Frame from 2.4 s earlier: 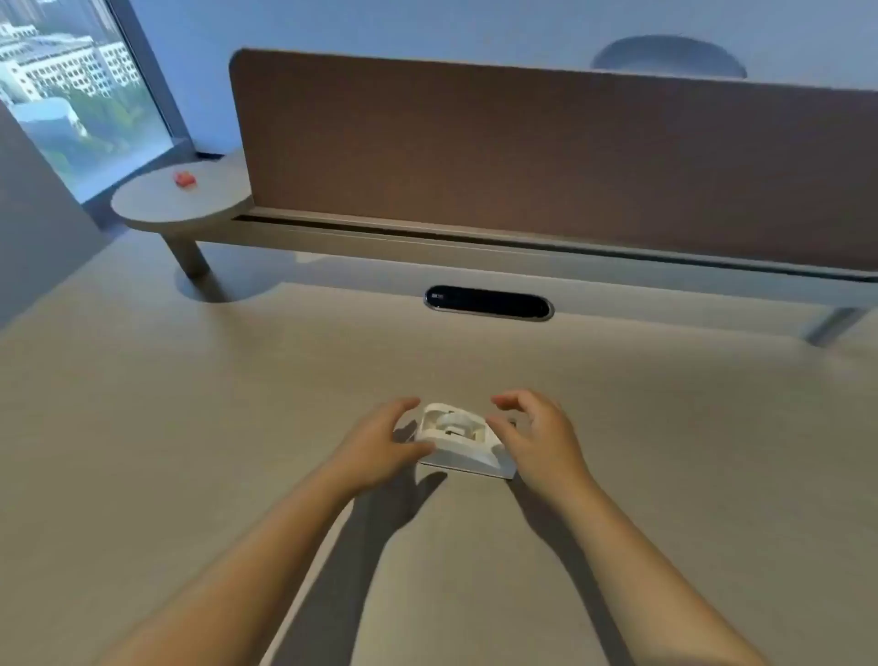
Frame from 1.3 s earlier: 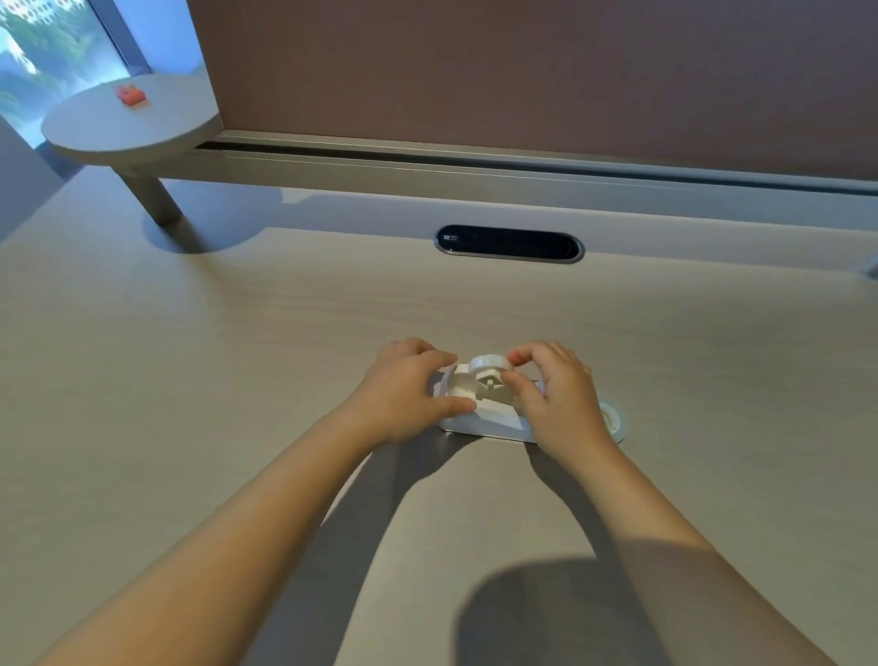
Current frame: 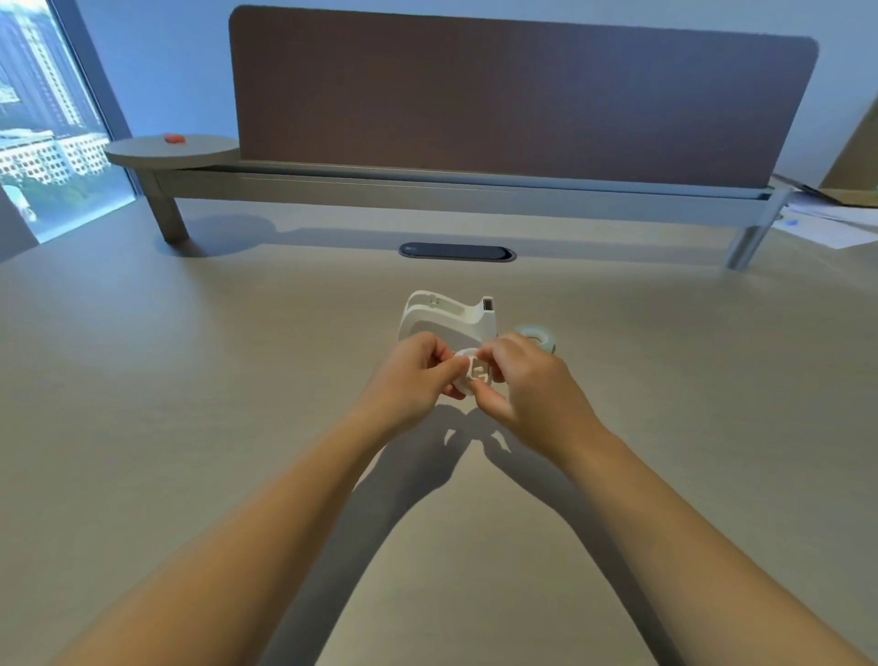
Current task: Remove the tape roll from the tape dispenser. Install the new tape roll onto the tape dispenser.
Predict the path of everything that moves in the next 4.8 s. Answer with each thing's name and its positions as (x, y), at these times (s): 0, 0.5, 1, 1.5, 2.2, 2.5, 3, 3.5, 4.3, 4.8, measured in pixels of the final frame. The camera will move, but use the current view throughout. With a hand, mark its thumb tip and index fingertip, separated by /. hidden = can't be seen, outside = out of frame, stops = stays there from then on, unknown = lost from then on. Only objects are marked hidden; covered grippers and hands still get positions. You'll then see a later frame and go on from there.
white empty tape roll ring: (469, 371) (455, 392) stops
white plastic dispenser spindle: (477, 369) (514, 353) (593, 360) (597, 362) (484, 332) (474, 335) (476, 343) (476, 345) (478, 335) (475, 345)
translucent new tape roll: (535, 338) (535, 338) (535, 338) (547, 344) (471, 334) (463, 337) (466, 344) (466, 349) (478, 335) (475, 343)
left hand: (469, 351)/(462, 369) (449, 358)/(451, 366) (515, 345)/(518, 328) (548, 344)/(543, 338) (463, 323)/(480, 336) (455, 321)/(472, 339) (461, 325)/(474, 346) (461, 326)/(471, 347) (474, 334)/(478, 334) (469, 344)/(462, 343)
right hand: (467, 376)/(474, 359) (511, 353)/(514, 344) (583, 365)/(586, 352) (583, 365)/(592, 356) (483, 336)/(482, 315) (478, 341)/(473, 319) (480, 346)/(472, 331) (472, 346)/(466, 332) (488, 334)/(482, 335) (475, 340)/(477, 342)

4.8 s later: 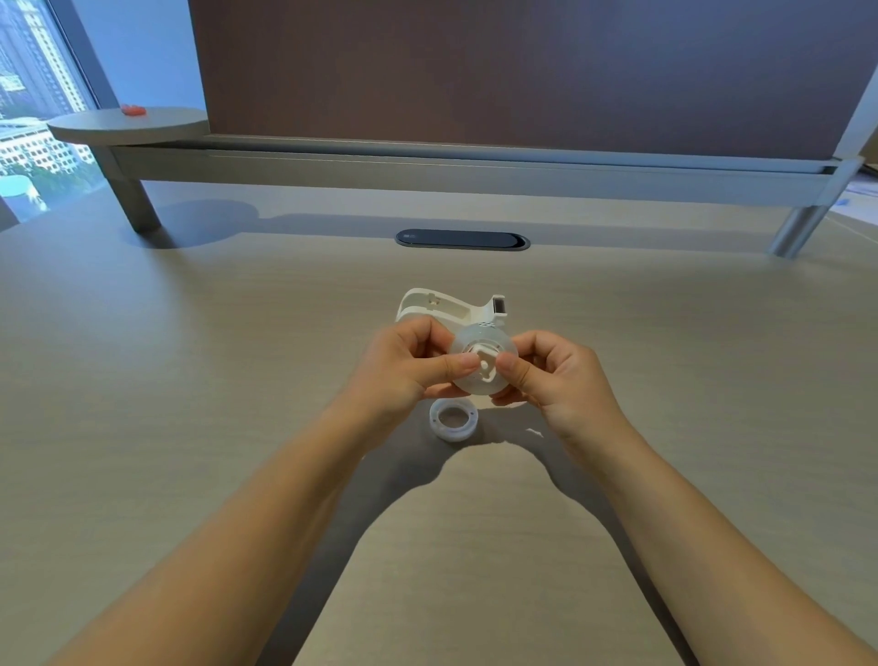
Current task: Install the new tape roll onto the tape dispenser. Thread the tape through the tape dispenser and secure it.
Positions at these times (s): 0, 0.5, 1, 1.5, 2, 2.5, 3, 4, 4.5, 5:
white plastic dispenser spindle: (484, 361) (482, 355) (429, 288) (433, 299) (432, 308) stops
translucent new tape roll: (484, 358) (482, 351) (428, 284) (431, 292) (434, 301) stops
left hand: (478, 359)/(468, 357) (475, 348)/(464, 350) (425, 284)/(432, 272) (434, 290)/(434, 279) (425, 280)/(439, 282) (424, 283)/(438, 283) (409, 288)/(415, 279) (424, 296)/(419, 284) (443, 317)/(426, 280) (445, 319)/(426, 285)
right hand: (484, 354)/(488, 357) (484, 344)/(484, 351) (484, 303)/(485, 274) (438, 321)/(454, 292) (438, 321)/(454, 292) (437, 321)/(453, 292) (427, 275)/(427, 288) (488, 260)/(462, 260) (496, 289)/(513, 291) (496, 309)/(511, 334)

